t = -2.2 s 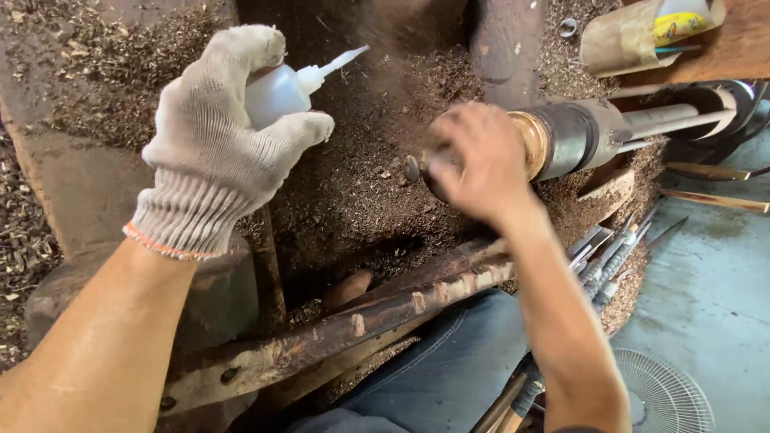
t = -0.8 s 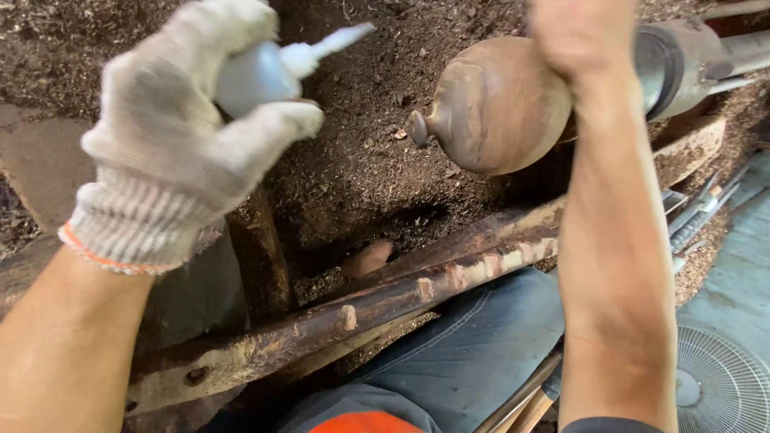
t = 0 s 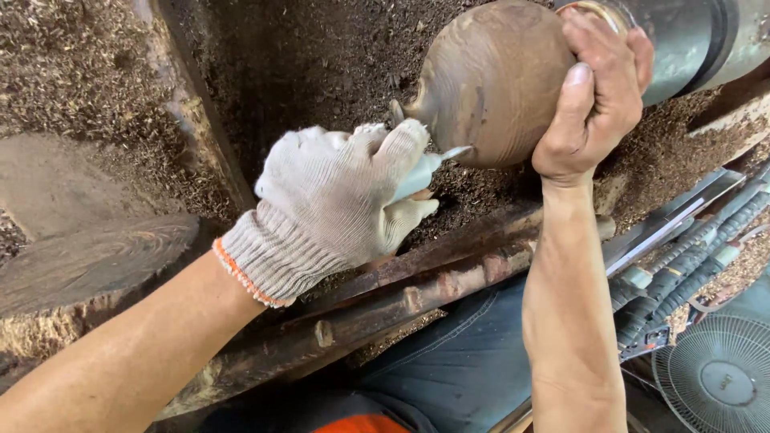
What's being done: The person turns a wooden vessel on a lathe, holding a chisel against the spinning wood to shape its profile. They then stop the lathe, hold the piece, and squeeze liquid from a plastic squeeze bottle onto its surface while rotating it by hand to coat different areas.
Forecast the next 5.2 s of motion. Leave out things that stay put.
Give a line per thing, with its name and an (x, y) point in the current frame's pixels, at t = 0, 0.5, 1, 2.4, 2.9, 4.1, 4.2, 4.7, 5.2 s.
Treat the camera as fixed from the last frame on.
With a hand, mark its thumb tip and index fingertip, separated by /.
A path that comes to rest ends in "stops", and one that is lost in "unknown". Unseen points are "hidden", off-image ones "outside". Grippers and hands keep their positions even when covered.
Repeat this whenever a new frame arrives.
white plastic squeeze bottle: (413, 177) (414, 166) (410, 172) (326, 177) (338, 186) (393, 147) (390, 146) (396, 149) (409, 157)
round wooden vessel: (496, 84) (492, 94) (488, 91) (492, 85) (473, 113) (485, 100) stops
left hand: (430, 207)/(416, 137) (434, 195)/(415, 116) (429, 194)/(399, 145) (357, 205)/(325, 137) (363, 211)/(336, 139) (408, 177)/(370, 130) (410, 173)/(374, 124) (403, 176)/(385, 106) (411, 183)/(394, 119)
right hand: (580, 73)/(563, 28) (575, 75)/(557, 39) (570, 16)/(573, 53) outside (533, 96)/(536, 45) (541, 139)/(554, 84) (544, 140)/(555, 86) (544, 142)/(559, 87) (548, 146)/(560, 90)

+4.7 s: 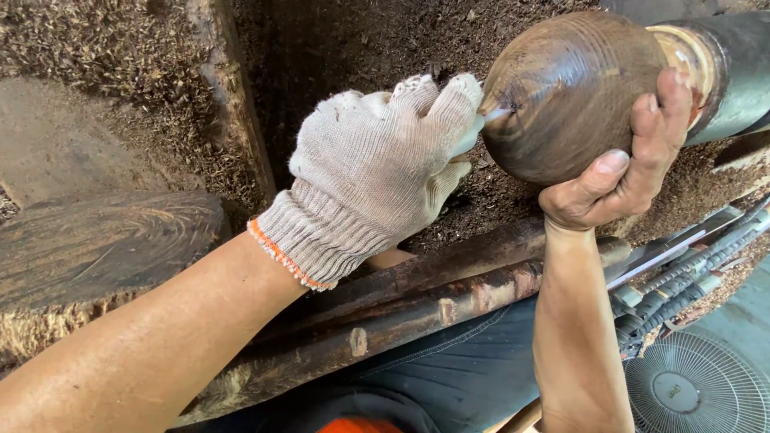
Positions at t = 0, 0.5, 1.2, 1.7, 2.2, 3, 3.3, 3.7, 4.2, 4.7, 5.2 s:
white plastic squeeze bottle: (467, 135) (486, 146) (460, 120) (456, 112) (432, 109) outside outside outside outside outside outside
round wooden vessel: (570, 97) (572, 98) (571, 97) (564, 93) (561, 102) (545, 98) (545, 98) (545, 98) (545, 98) (558, 105) (566, 107)
left hand: (464, 166)/(469, 86) (478, 174)/(483, 102) (461, 154)/(461, 69) (459, 146)/(451, 66) (444, 142)/(427, 60) (410, 25)/outside outside outside outside outside outside
right hand: (612, 152)/(645, 97) (613, 157)/(644, 101) (616, 157)/(646, 99) (615, 154)/(643, 94) (598, 163)/(639, 101) (410, 227)/(405, 200) (310, 159)/(299, 130) (311, 157)/(294, 126) (384, 252)/(353, 206) (492, 157)/(470, 95) (489, 178)/(479, 105)

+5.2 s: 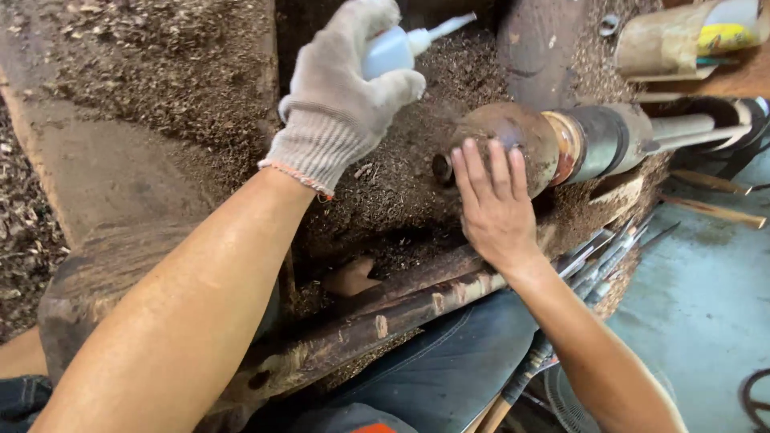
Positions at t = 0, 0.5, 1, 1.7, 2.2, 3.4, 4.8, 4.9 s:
white plastic squeeze bottle: (390, 53) (392, 60) (383, 64) (430, 129) (459, 155) (458, 156) (460, 150) (457, 145)
round wooden vessel: (505, 150) (507, 147) (495, 149) (498, 144) (507, 140) (504, 139) (500, 137) (498, 135)
left hand: (412, 73)/(381, 9) (424, 86)/(392, 27) (420, 86)/(392, 41) (444, 158)/(426, 118) (458, 176)/(453, 131) (454, 178)/(443, 141) (450, 172)/(444, 136) (447, 164)/(429, 129)
right hand: (464, 195)/(460, 149) (470, 198)/(466, 154) (492, 201)/(518, 97) (535, 121)/(537, 91) (529, 126)/(534, 102) (541, 123)/(536, 103) (546, 121)/(537, 101) (547, 127)/(536, 107)

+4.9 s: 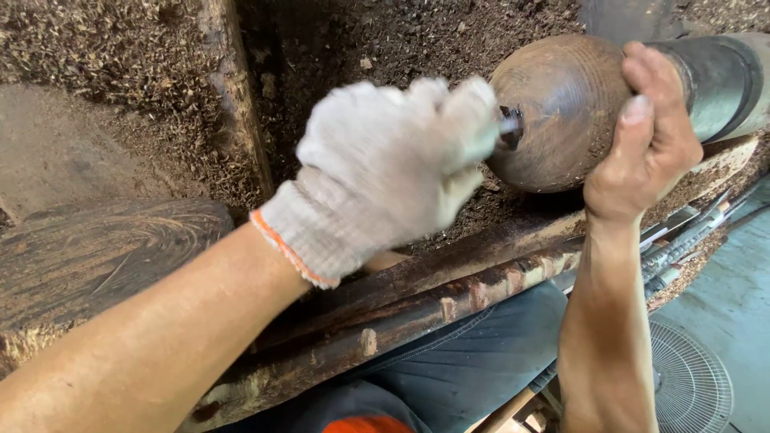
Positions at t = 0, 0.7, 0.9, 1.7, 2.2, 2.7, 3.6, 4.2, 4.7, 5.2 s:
white plastic squeeze bottle: (493, 131) (396, 56) (391, 56) (403, 21) (405, 19) (417, 34) (460, 124) (469, 139) (472, 154) (468, 156)
round wooden vessel: (559, 113) (504, 98) (504, 98) (534, 115) (530, 105) (521, 120) (552, 120) (540, 106) stops
left hand: (476, 158)/(454, 107) (382, 71)/(377, 45) (381, 71)/(370, 46) (409, 55)/(377, 6) (421, 60)/(388, 9) (433, 70)/(406, 11) (461, 163)/(445, 99) (462, 168)/(472, 104) (468, 170)/(461, 130) (463, 170)/(455, 132)
right hand: (642, 105)/(629, 70) (353, 215)/(341, 184) (373, 214)/(367, 188) (501, 161)/(489, 113) (476, 169)/(480, 121) (494, 167)/(531, 57) (583, 59)/(577, 36) (589, 88)/(599, 54) (594, 80)/(599, 51) (593, 81)/(597, 53)

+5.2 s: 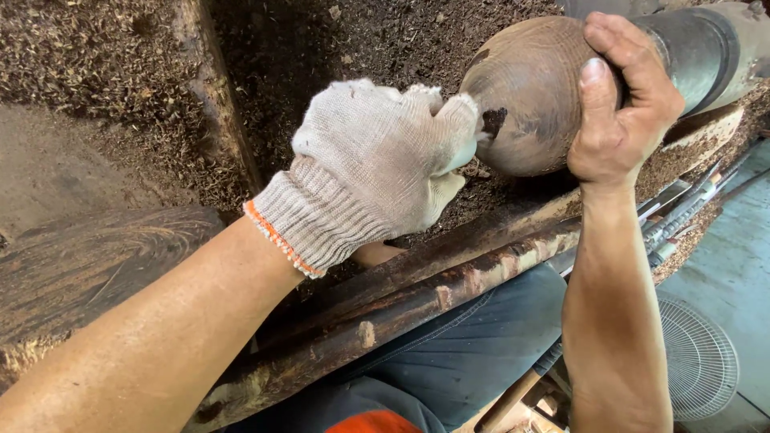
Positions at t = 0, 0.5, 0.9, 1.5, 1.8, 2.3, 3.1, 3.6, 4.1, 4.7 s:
white plastic squeeze bottle: (463, 153) (460, 156) (436, 108) (430, 104) (375, 123) (391, 134) (374, 148) (391, 181) (391, 186) (377, 176)
round wooden vessel: (537, 96) (533, 96) (535, 97) (536, 94) (534, 100) (532, 111) (542, 103) (542, 110) (532, 120) (519, 120)
left hand: (460, 167)/(449, 129) (456, 185)/(442, 141) (458, 148)/(441, 73) (448, 133)/(433, 68) (408, 161)/(396, 82) (420, 168)/(405, 93) (411, 167)/(374, 105) (424, 199)/(383, 140) (428, 211)/(384, 162) (417, 199)/(374, 143)
right hand: (589, 63)/(592, 32) (588, 63)/(591, 32) (588, 62)/(591, 34) (595, 65)/(591, 33) (593, 70)/(585, 36) (571, 48)/(578, 29) (575, 81)/(562, 57) (604, 91)/(595, 60) (576, 45)/(562, 40) (571, 53)/(554, 41)

